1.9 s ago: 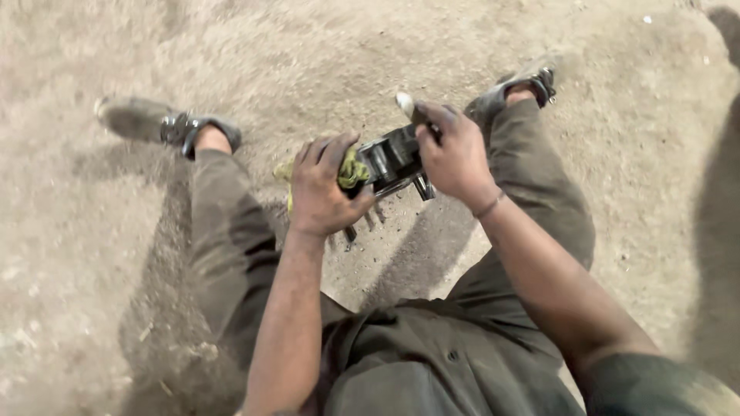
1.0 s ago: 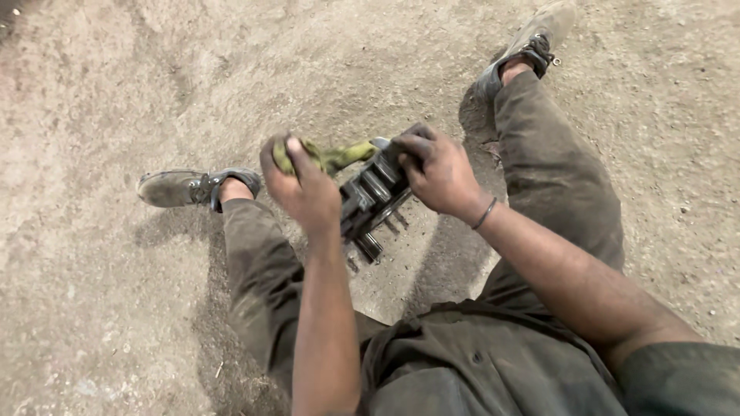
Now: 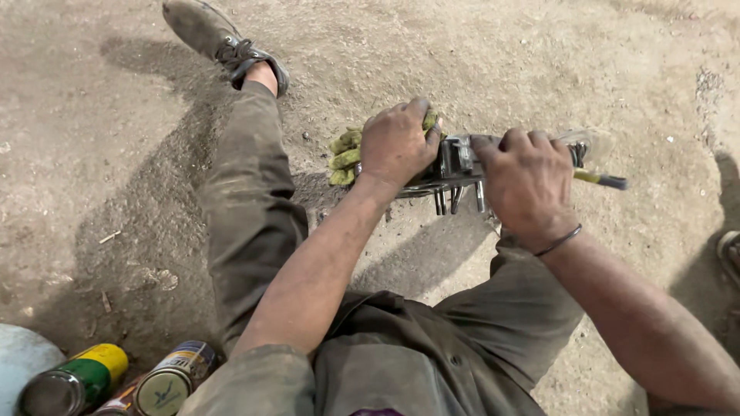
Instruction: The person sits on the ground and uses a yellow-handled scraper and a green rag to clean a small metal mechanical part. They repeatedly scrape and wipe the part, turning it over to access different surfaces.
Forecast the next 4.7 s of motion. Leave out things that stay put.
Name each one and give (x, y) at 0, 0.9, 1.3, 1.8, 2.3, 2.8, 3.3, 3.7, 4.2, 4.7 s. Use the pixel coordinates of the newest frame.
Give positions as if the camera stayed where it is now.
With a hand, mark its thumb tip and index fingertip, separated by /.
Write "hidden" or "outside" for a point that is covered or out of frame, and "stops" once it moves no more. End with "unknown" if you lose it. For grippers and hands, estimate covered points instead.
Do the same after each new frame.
yellow-handled scraper knife: (576, 174) (545, 115) (603, 133) (538, 129) (580, 117) (564, 157) (567, 128) (575, 178) (446, 169) (487, 208)
green rag: (351, 153) (353, 149) (353, 150) (355, 151) (352, 154) (350, 150) (347, 161) (342, 161) (351, 142) (356, 138)
left hand: (434, 127)/(423, 119) (439, 125)/(423, 123) (438, 122)/(421, 121) (439, 121)/(423, 117) (433, 120)/(420, 120) (437, 118)/(422, 117) (432, 126)/(416, 120) (429, 126)/(414, 122) (446, 155)/(434, 139) (442, 141)/(422, 143)
right hand: (487, 156)/(474, 145) (471, 151)/(483, 157) (494, 147)/(509, 163) (478, 146)/(489, 147) (493, 143)/(510, 152) (498, 184)/(512, 192) (481, 146)/(489, 151) (479, 193)/(496, 196) (448, 177)/(452, 185) (512, 211)/(467, 174)

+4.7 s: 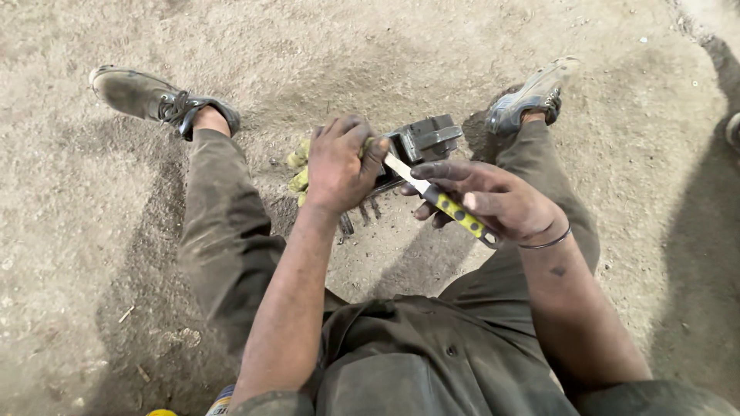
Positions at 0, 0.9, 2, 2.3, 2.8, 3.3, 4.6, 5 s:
yellow-handled scraper knife: (442, 201) (510, 119) (461, 72) (486, 78) (479, 83) (458, 83) (466, 84) (441, 75)
green rag: (303, 164) (296, 182) (299, 183) stops
left hand: (387, 139)/(372, 145) (365, 120)/(359, 137) (373, 120)/(359, 137) stops
right hand: (463, 202)/(417, 169) (454, 128)/(457, 123) (420, 106)/(433, 92) (438, 97)/(453, 86) (436, 96)/(448, 87) (417, 108)/(428, 97) (417, 109)/(426, 104) (409, 111)/(413, 104)

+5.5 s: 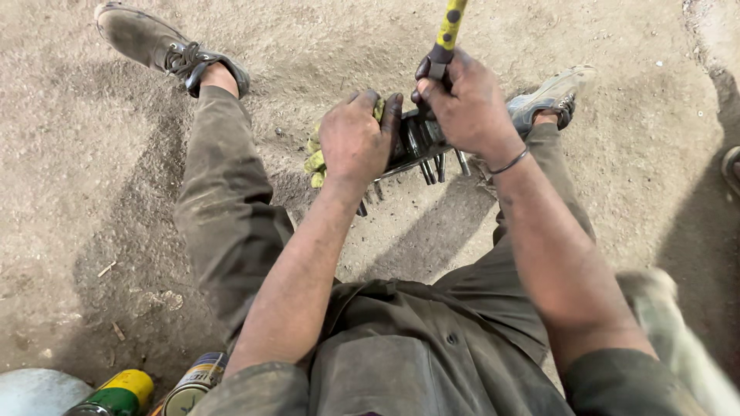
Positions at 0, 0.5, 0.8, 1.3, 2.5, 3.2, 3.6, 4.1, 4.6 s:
yellow-handled scraper knife: (443, 49) (439, 57) (435, 51) (499, 57) (495, 73) (522, 107) (571, 71) (503, 146) (505, 134)
green rag: (317, 159) (314, 157) (314, 154) (314, 153) (406, 119) (333, 149) (327, 145) stops
dark metal mechanical part with studs: (405, 146) (406, 145) (405, 142) (406, 142) (427, 153) (420, 150) (415, 143) (414, 145) (413, 149)
left hand: (399, 98)/(374, 114) (397, 96)/(374, 110) (398, 94)/(374, 110) (396, 92)/(375, 113) (417, 129)/(399, 101) (407, 87)/(394, 80) (407, 88)/(399, 96) (401, 83)/(390, 89) (408, 84)/(397, 88)
right hand: (423, 87)/(428, 83) (425, 93)/(425, 91) (420, 90)/(420, 92) (465, 82)/(466, 79) (471, 86)/(466, 83) (458, 110)/(458, 98) (500, 78)/(501, 71) (451, 138)/(450, 128) (459, 129)/(456, 124)

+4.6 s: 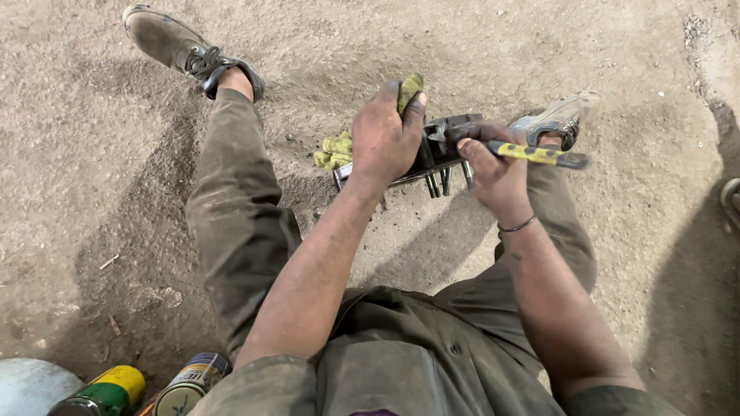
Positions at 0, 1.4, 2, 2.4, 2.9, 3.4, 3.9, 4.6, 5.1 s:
yellow-handled scraper knife: (509, 150) (472, 127) (465, 125) (437, 145) (483, 196) (460, 223) (498, 224) (455, 250) (451, 229)
green rag: (340, 148) (342, 147) (342, 150) (341, 152) (407, 109) (407, 148) (398, 133) (395, 130) (407, 141)
dark metal mechanical part with studs: (422, 157) (426, 160) (423, 165) (417, 170) (422, 158) (420, 172) (415, 180) stops
left hand: (423, 96)/(411, 99) (426, 96)/(410, 100) (426, 97)/(411, 98) (415, 93)/(405, 101) (426, 111)/(406, 110) (416, 161)/(409, 134) (419, 130)/(396, 126) (421, 130)/(390, 135) (424, 155)/(405, 131)
right hand: (466, 142)/(463, 137) (445, 132)/(445, 128) (443, 136)/(439, 134) (440, 147)/(442, 148) (448, 200)/(447, 201) (438, 222)/(441, 218) (480, 207)/(493, 204) (451, 263)/(450, 217) (442, 237)/(440, 225)

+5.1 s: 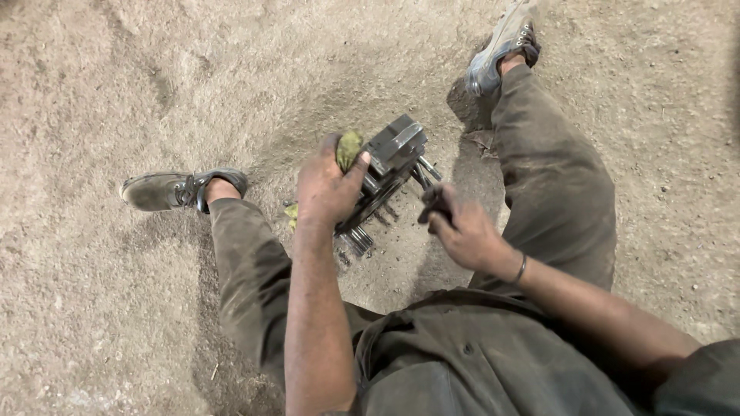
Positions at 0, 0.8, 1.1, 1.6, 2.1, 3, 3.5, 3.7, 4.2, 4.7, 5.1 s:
yellow-handled scraper knife: (439, 202) (404, 142) (403, 144) (403, 155) (405, 151) (407, 149) (409, 150) (412, 140) (388, 166) (391, 169) (394, 173)
dark metal mechanical part with studs: (373, 179) (376, 162) (376, 161) (373, 167) (374, 167) (375, 165) (375, 165) (373, 166) (374, 167) (376, 159) (380, 158)
left hand: (368, 155)/(344, 141) (365, 158)/(339, 153) (366, 155)/(339, 152) (367, 151)/(333, 150) (363, 152)/(333, 151) (358, 151)/(333, 147) (360, 152)/(336, 149) (358, 150)/(335, 149) (359, 150)/(336, 148) (384, 167)/(338, 144) (382, 168)/(341, 149)
right hand: (433, 216)/(428, 203) (423, 154)/(416, 139) (415, 159)/(414, 143) (423, 167)/(415, 152) (421, 167)/(416, 154) (424, 169)/(415, 158) (425, 164)/(420, 157) (427, 155)/(421, 143) (414, 186)/(393, 163) (412, 185)/(401, 170) (411, 186)/(402, 172)

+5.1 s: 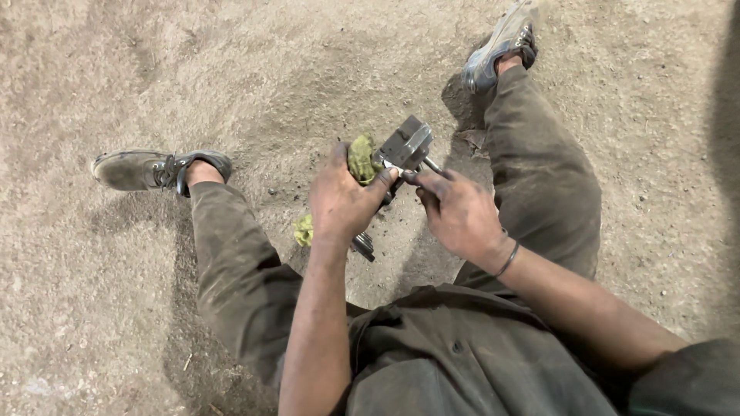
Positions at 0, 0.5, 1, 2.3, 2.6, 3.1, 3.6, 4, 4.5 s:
yellow-handled scraper knife: (408, 176) (411, 157) (404, 182) (394, 136) (390, 135) (383, 133) (381, 120) (378, 100) (358, 99)
green rag: (362, 161) (366, 156) (354, 153) (349, 164) (314, 197) (317, 180) (297, 214) (300, 199) (345, 160)
dark metal mechanical part with studs: (393, 159) (397, 175) (391, 167) (389, 175) (403, 158) (375, 173) (383, 176) (375, 170) (370, 186)
left hand: (397, 170)/(352, 148) (397, 154)/(356, 165) (376, 142)/(349, 152) (368, 152)/(343, 146) (389, 141)/(337, 118) (340, 94)/(322, 74) (383, 180)/(341, 142) (371, 186)/(342, 144) (355, 187)/(333, 150)
right hand: (426, 191)/(416, 175) (425, 174)/(415, 156) (419, 189)/(412, 175) (406, 154)/(406, 132) (391, 162)/(392, 138) (393, 144)/(384, 120) (388, 135)/(384, 111) (387, 114)/(384, 91) (370, 108)/(366, 89)

